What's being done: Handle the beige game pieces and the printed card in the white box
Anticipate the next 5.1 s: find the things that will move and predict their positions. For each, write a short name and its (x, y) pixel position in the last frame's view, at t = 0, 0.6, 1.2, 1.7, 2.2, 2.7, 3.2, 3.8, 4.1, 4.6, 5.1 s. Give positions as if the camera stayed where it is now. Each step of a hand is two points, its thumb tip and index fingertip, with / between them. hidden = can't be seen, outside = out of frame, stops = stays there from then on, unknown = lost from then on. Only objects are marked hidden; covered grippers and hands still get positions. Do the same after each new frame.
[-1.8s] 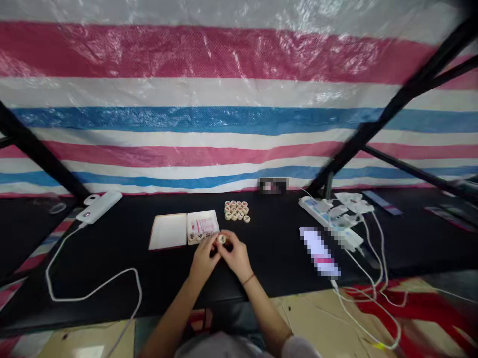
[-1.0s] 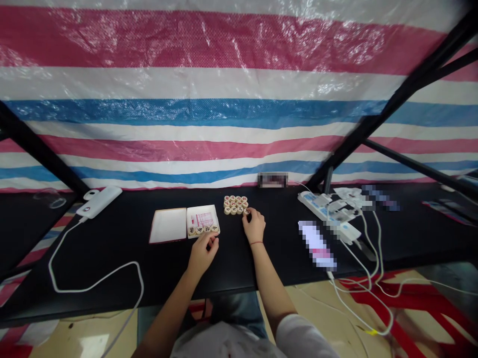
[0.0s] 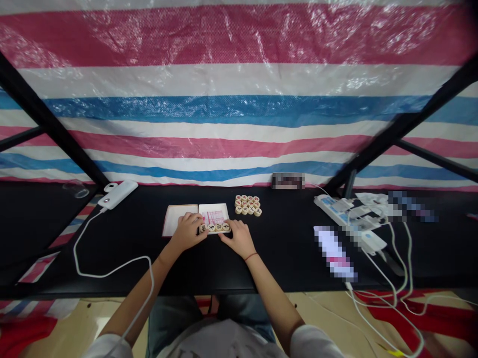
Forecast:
round beige game piece: (203, 228) (215, 226) (239, 219) stops
round beige game piece: hidden hidden (209, 230) (232, 223) (245, 215) (246, 213) hidden hidden hidden hidden hidden
round beige game piece: hidden hidden hidden hidden hidden hidden hidden (215, 227) (225, 226) (247, 220) (245, 213)
left hand: (206, 230)/(204, 227) (213, 229)/(212, 225) (212, 231)/(210, 223) (220, 233)/(220, 223) (209, 232)/(207, 227) (210, 233)/(208, 227) (212, 225)/(209, 223) (213, 227)/(212, 225) (218, 226)/(218, 223) (212, 221)/(214, 219) (216, 232)/(213, 227)
right hand: (221, 233)/(224, 224) (219, 237)/(219, 227) (240, 219)/(241, 218) (230, 226)/(230, 218) (240, 221)/(240, 218) (240, 219)/(240, 215) (221, 233)/(225, 219) (221, 232)/(227, 218) (223, 232)/(225, 222) (248, 220)/(248, 219) (234, 226)/(231, 219)

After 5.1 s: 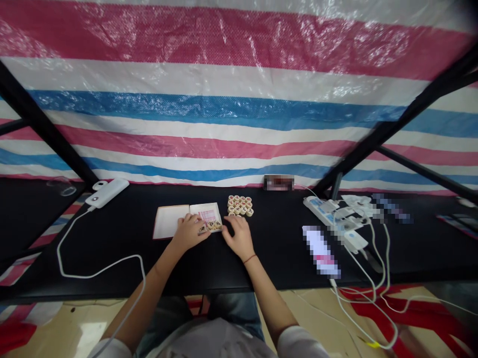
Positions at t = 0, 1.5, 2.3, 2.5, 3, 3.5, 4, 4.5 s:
round beige game piece: (208, 228) (239, 216) (238, 217) (238, 217) hidden hidden hidden hidden
round beige game piece: hidden (213, 227) (218, 227) (218, 228) (237, 218) stops
round beige game piece: hidden hidden hidden (209, 228) (213, 224) (216, 227) (248, 217) (246, 217)
left hand: (208, 231)/(205, 226) (207, 227)/(209, 225) (213, 227)/(210, 227) (211, 228)/(210, 228) (215, 225)/(215, 222) (216, 229)/(217, 222) (197, 226)/(196, 218) (195, 230)/(195, 225)
right hand: (226, 225)/(223, 218) (239, 219)/(239, 216) (216, 233)/(216, 225) (215, 233)/(216, 225) (236, 221)/(236, 215) (233, 225)/(235, 220) (247, 221)/(248, 216) (246, 221)/(245, 217)

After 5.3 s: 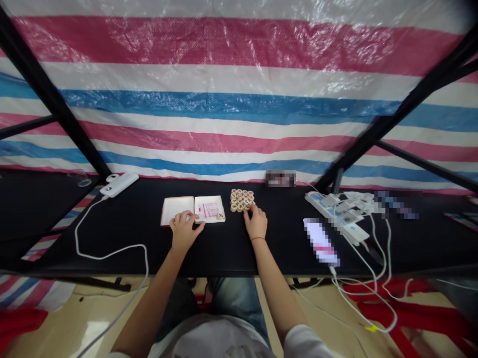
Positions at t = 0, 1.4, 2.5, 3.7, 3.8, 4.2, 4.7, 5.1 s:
white box tray: (210, 209) (209, 206) (210, 205) (210, 205) (209, 205) (208, 205) (211, 200) (212, 198)
white card with pink print: (211, 210) (211, 210) (211, 210) (209, 206) (208, 206) (218, 196) (240, 224) (242, 223)
round beige game piece: (220, 217) (226, 214) (250, 209) stops
left hand: (201, 222)/(198, 219) (226, 215)/(228, 209) (216, 217)/(219, 208) (199, 218)/(199, 217) (198, 219)/(198, 215) (198, 216)/(197, 217) (202, 211)/(199, 213) (203, 207)/(201, 204)
right hand: (247, 211)/(249, 209) (225, 220)/(226, 216) (250, 210)/(250, 208) (210, 205)/(208, 199) (209, 205)/(207, 199) (225, 198)/(222, 196) (244, 224)/(242, 219) (249, 218)/(249, 213)

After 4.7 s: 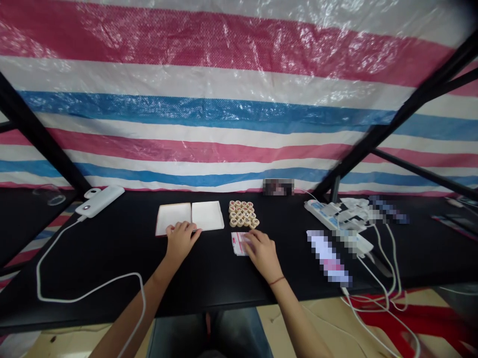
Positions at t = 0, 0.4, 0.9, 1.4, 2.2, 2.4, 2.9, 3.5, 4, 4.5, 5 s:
white box tray: (208, 216) (209, 213) (209, 212) (209, 212) (209, 212) (209, 212) (209, 212) (209, 212) (209, 212) (208, 213) (212, 232)
left hand: (198, 229)/(194, 231) (199, 225)/(197, 221) (206, 237)/(210, 237) (207, 238)/(206, 245) (205, 238)/(200, 247) (205, 238)/(200, 248) (205, 238)/(200, 248) (205, 239)/(200, 248) (205, 238)/(201, 247) (201, 227)/(203, 221) (204, 252)/(209, 251)
right hand: (246, 242)/(244, 236) (252, 235)/(251, 228) (254, 227)/(254, 221) (244, 225)/(244, 222) (211, 233)/(209, 238) (211, 234)/(209, 238) (211, 236)/(209, 240) (211, 236)/(209, 239) (213, 236)/(210, 239) (246, 250)/(244, 243) (245, 245)/(240, 241)

